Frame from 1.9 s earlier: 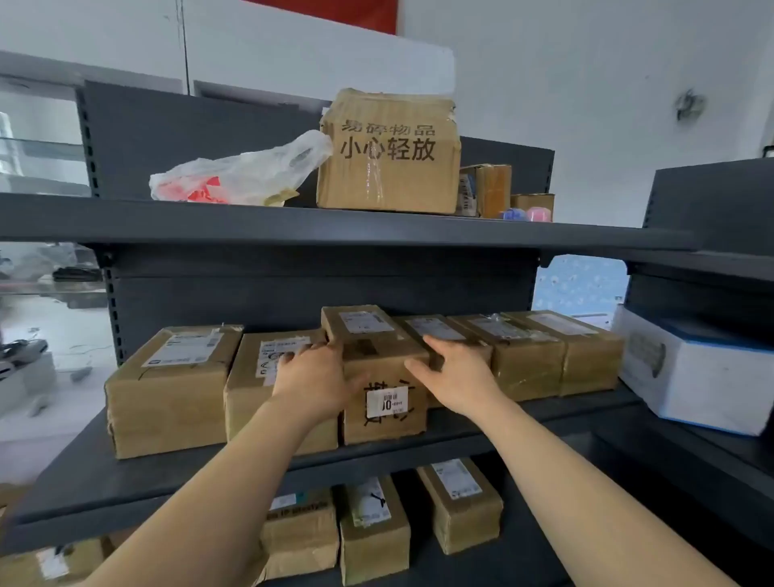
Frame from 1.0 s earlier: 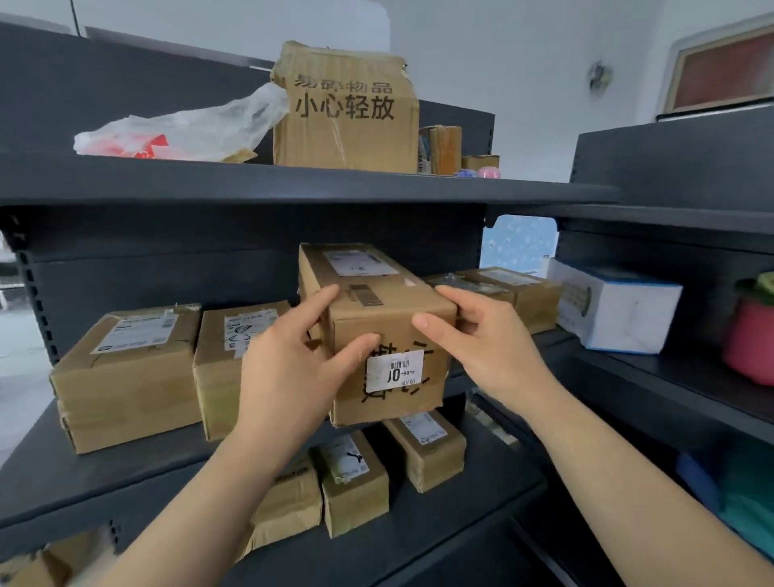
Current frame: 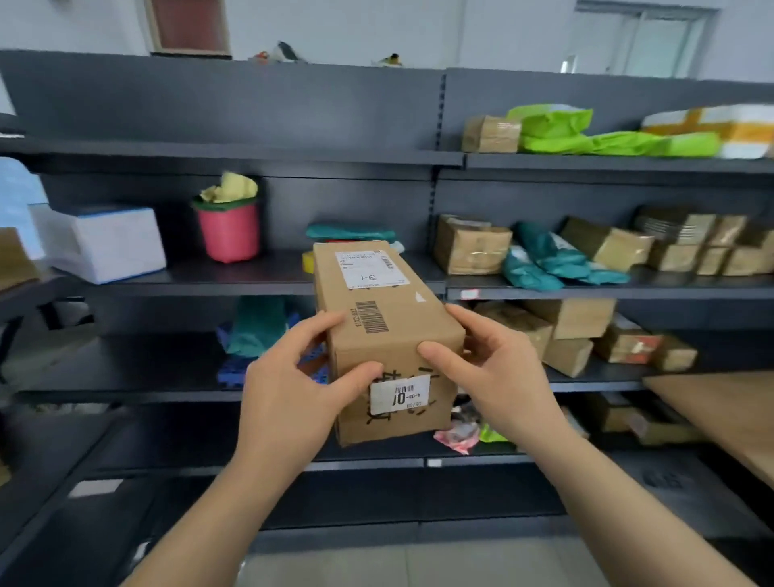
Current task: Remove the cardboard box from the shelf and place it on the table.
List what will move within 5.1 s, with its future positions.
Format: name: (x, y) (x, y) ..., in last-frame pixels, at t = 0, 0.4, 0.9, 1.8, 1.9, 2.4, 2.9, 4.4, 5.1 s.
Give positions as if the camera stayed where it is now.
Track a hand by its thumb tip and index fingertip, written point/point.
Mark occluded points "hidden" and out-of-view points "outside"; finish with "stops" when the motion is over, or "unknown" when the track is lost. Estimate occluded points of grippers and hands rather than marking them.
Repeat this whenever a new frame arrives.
long cardboard box with barcode and labels: (385, 336) (685, 370) outside outside outside outside stops
left hand: (383, 375)/(349, 313) (688, 400)/(660, 345) outside outside outside outside outside (516, 376)/(493, 379) outside
right hand: (422, 350)/(437, 305) (744, 389)/(758, 344) outside outside outside outside outside (531, 363)/(518, 350) (108, 433)/(66, 409)

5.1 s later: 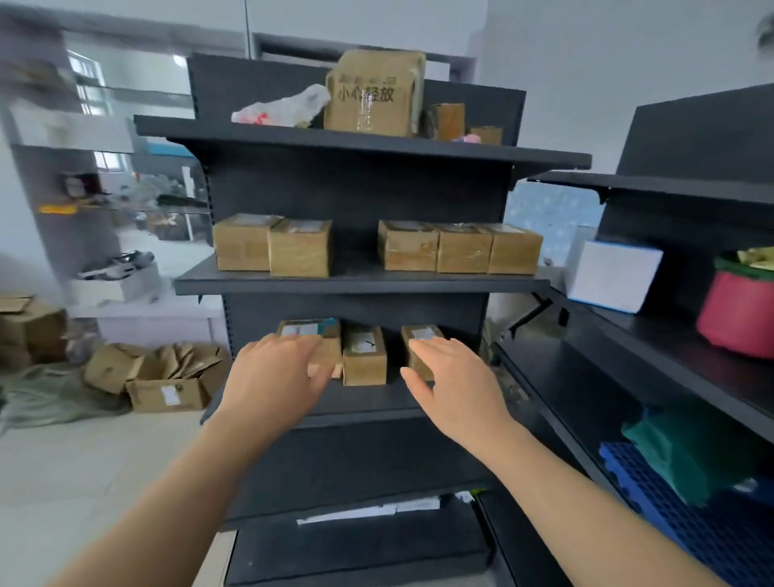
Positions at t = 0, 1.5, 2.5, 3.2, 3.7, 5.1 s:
small cardboard box with scribbled label: (301, 247) (311, 232) (404, 319) hidden hidden hidden
left hand: (334, 356)/(323, 349) (309, 246)/(289, 219) (410, 347)/(431, 296) unknown
right hand: (405, 365)/(411, 336) (330, 245)/(343, 224) (437, 353)/(499, 330) unknown

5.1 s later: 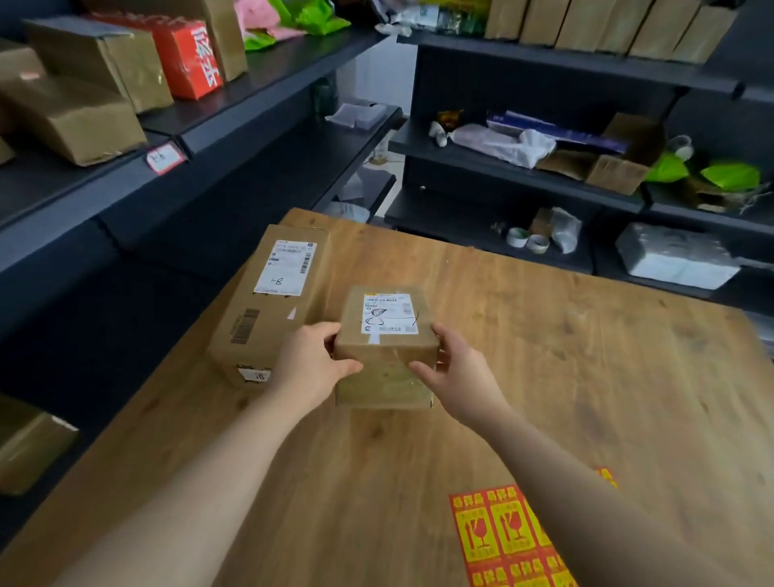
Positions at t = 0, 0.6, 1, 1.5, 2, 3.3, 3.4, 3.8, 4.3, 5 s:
small cardboard box with scribbled label: (386, 346) (380, 315) stops
left hand: (362, 369)/(351, 339) (352, 347)/(345, 332) (345, 347)/(337, 344) outside unknown
right hand: (412, 363)/(429, 321) (394, 354)/(412, 322) (388, 339)/(389, 308) (213, 580)/(188, 515) unknown

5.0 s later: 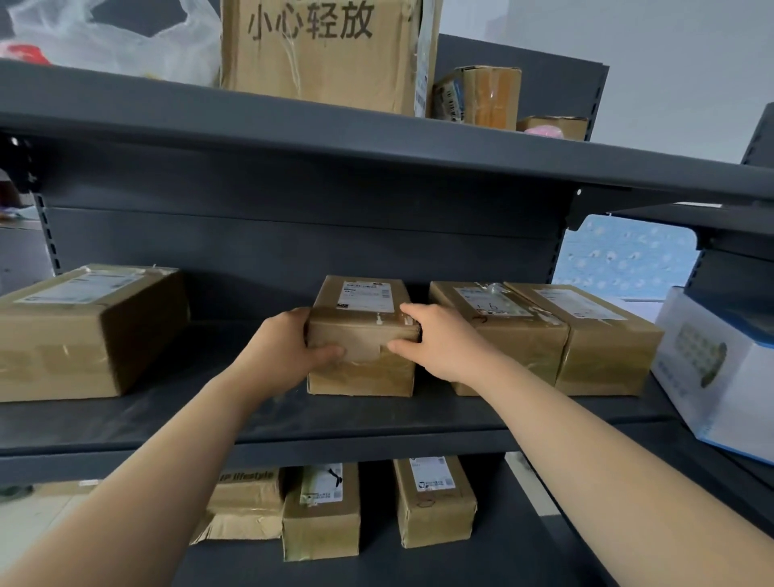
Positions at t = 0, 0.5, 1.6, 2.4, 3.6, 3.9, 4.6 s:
small taped cardboard box with white label: (362, 335) (373, 371) hidden hidden hidden hidden hidden
left hand: (343, 348)/(333, 321) (334, 398)/(329, 304) unknown
right hand: (389, 339)/(399, 299) (398, 401)/(431, 331) unknown

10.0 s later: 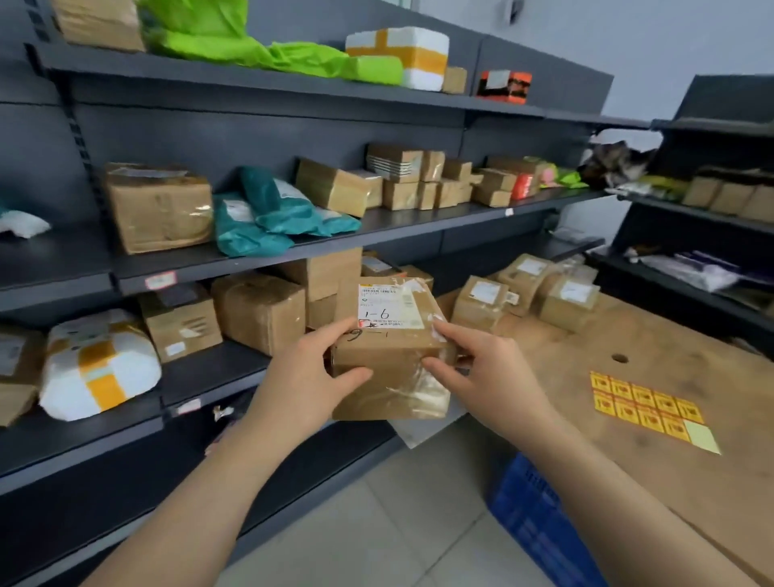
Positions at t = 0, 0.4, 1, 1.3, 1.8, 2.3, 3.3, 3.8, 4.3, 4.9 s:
small taped cardboard box marked 1-6: (389, 347) (500, 304) (548, 295) (547, 303) (537, 308) (544, 297) hidden hidden hidden hidden
left hand: (372, 371)/(360, 308) (488, 311)/(480, 272) (541, 298)/(535, 279) (542, 309)/(533, 290) (526, 327)/(521, 312) (528, 290)/(522, 286) (238, 333)/(216, 328) outside unknown
right hand: (425, 361)/(428, 321) (524, 309)/(533, 285) (566, 300)/(570, 294) (562, 312)/(565, 309) (549, 329)/(549, 319) (542, 304)/(542, 296) (271, 302)/(256, 288) outside unknown

